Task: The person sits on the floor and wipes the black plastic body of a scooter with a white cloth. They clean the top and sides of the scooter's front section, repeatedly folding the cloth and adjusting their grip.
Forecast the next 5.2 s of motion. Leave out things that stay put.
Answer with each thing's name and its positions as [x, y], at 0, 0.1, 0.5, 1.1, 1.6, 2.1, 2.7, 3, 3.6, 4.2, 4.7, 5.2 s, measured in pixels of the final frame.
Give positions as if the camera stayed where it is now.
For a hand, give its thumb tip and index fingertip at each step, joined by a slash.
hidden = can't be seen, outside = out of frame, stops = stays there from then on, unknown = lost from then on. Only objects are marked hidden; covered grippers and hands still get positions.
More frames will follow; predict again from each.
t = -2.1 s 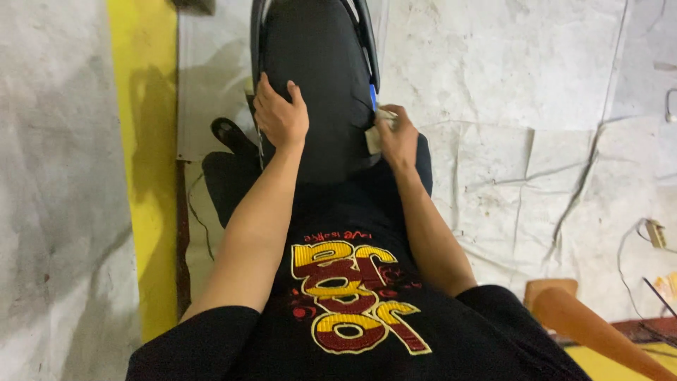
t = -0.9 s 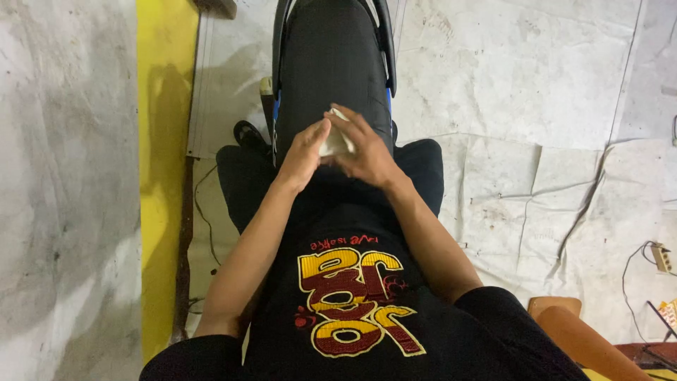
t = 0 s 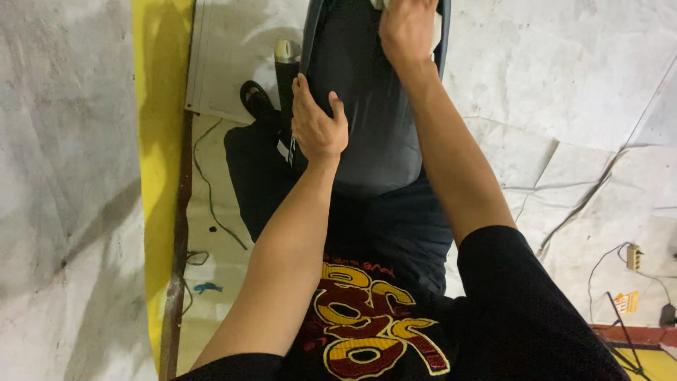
white cleaning cloth: [364, 22] [364, 3] [350, 52] [361, 171] [426, 111] [383, 132] [342, 152] [408, 120] [379, 168] [354, 150] [369, 137] [334, 118]
left hand: [332, 93]/[298, 74] [333, 92]/[299, 73] [329, 99]/[297, 81] [286, 98]/[283, 92] [308, 113]/[289, 111] [304, 113]/[292, 110] [289, 117]/[290, 110] [294, 120]/[290, 110] [343, 140]/[324, 111] [341, 137]/[335, 118] [333, 131]/[334, 109] [318, 110]/[322, 97]

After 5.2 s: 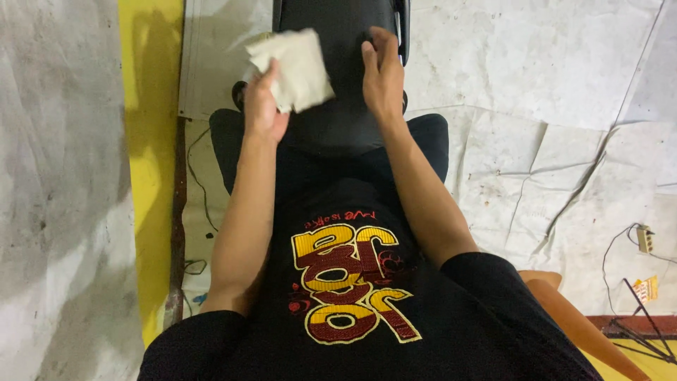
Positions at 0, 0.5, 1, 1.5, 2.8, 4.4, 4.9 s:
white cleaning cloth: [292, 70] [300, 60] [295, 26] outside [385, 93] hidden [359, 53]
left hand: [272, 58]/[279, 51] [331, 82]/[305, 46] [310, 42]/[305, 1] outside [356, 101]/[326, 53] [288, 36]/[254, 26] [290, 41]/[256, 32]
right hand: [364, 44]/[366, 31] [359, 31]/[380, 4] [359, 31]/[380, 3] [361, 30]/[381, 1] [400, 82]/[395, 75] outside [377, 50]/[369, 44]

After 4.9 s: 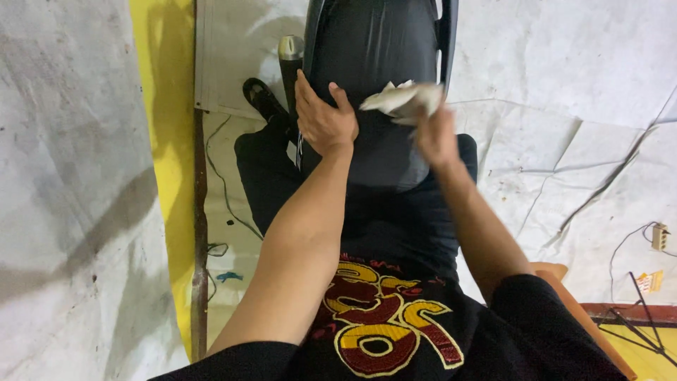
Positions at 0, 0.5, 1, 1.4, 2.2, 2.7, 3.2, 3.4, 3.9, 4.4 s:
white cleaning cloth: [402, 101] [356, 24] [383, 71] [403, 105] [353, 181] [332, 147] [337, 121] [342, 75] outside [332, 123]
left hand: [331, 85]/[296, 73] [339, 90]/[299, 76] [331, 87]/[297, 73] [326, 89]/[293, 78] [333, 172]/[345, 156] [356, 172]/[328, 139] [341, 144]/[338, 108] [346, 101]/[348, 59] [365, 13]/outside [332, 151]/[337, 115]
right hand: [422, 101]/[413, 92] [364, 52]/[352, 21] outside [413, 135]/[424, 99] [365, 187]/[375, 138] [380, 96]/[414, 60] [398, 89]/[412, 60] [396, 92]/[411, 62] [400, 91]/[416, 59] [396, 89]/[415, 56]

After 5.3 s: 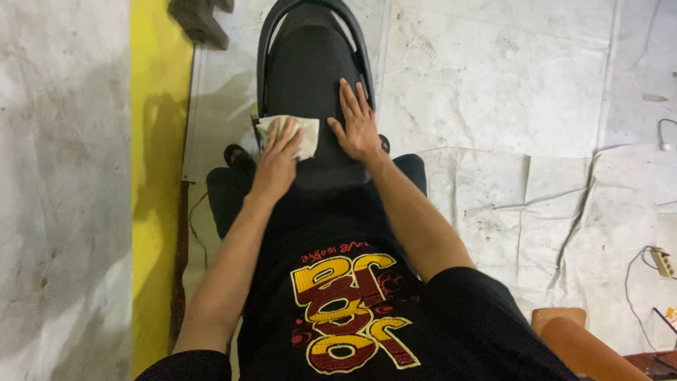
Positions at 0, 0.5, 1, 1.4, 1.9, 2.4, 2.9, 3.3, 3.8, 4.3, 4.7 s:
white cleaning cloth: [290, 137] [287, 130] [286, 114] [303, 48] [296, 22] [271, 125] [311, 133] [392, 115] [343, 82] [290, 19] [321, 14]
left hand: [286, 151]/[297, 128] [298, 149]/[298, 118] [293, 138]/[291, 98] [303, 61]/[316, 35] [290, 46]/[294, 12] [261, 144]/[264, 118] [311, 161]/[303, 129] [292, 90]/[260, 79] [286, 72]/[253, 70] [284, 69]/[250, 63] [285, 75]/[253, 68]
right hand: [328, 119]/[343, 82] [336, 113]/[346, 78] [331, 67]/[348, 34] [342, 62]/[351, 30] [347, 63]/[354, 29] [352, 63]/[357, 37] [340, 125]/[331, 108] [387, 109]/[400, 91] [346, 92]/[357, 58] [296, 34]/outside [333, 30]/[308, 9]

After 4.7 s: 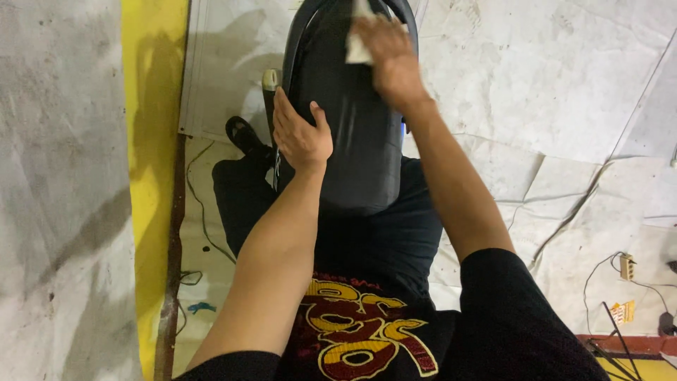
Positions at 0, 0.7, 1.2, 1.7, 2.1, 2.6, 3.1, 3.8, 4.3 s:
white cleaning cloth: [367, 37] [407, 183] [353, 188] [282, 147] [283, 164] [321, 89] [351, 25] [300, 170] [300, 123]
left hand: [313, 103]/[277, 88] [316, 111]/[281, 100] [306, 182]/[337, 167] [302, 171]/[270, 135] [289, 185]/[275, 157] [316, 101]/[311, 73] [340, 25]/[336, 13] [289, 186]/[295, 165] [308, 149]/[293, 118]
right hand: [377, 57]/[353, 30] [406, 186]/[408, 176] [357, 214]/[364, 184] [362, 138]/[379, 109] [376, 129]/[381, 104] [376, 131]/[382, 104] [379, 131]/[385, 101] [376, 130]/[383, 103] [379, 125]/[388, 99]

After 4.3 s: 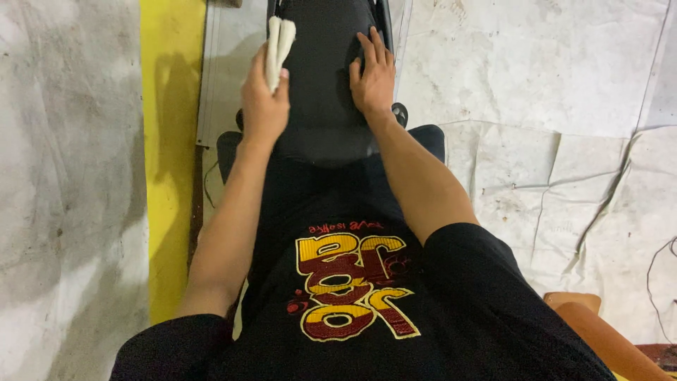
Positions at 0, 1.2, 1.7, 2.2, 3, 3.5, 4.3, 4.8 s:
white cleaning cloth: [278, 49] [328, 15] hidden hidden [325, 122] [375, 91] [361, 76] hidden
left hand: [288, 75]/[272, 46] [322, 19]/outside unknown
right hand: [358, 61]/[361, 33] [340, 53]/[346, 19] [344, 51]/[347, 18] [350, 61]/[348, 26] [357, 80]/[356, 51] [390, 96]/[384, 71] [349, 84]/[368, 52] unknown

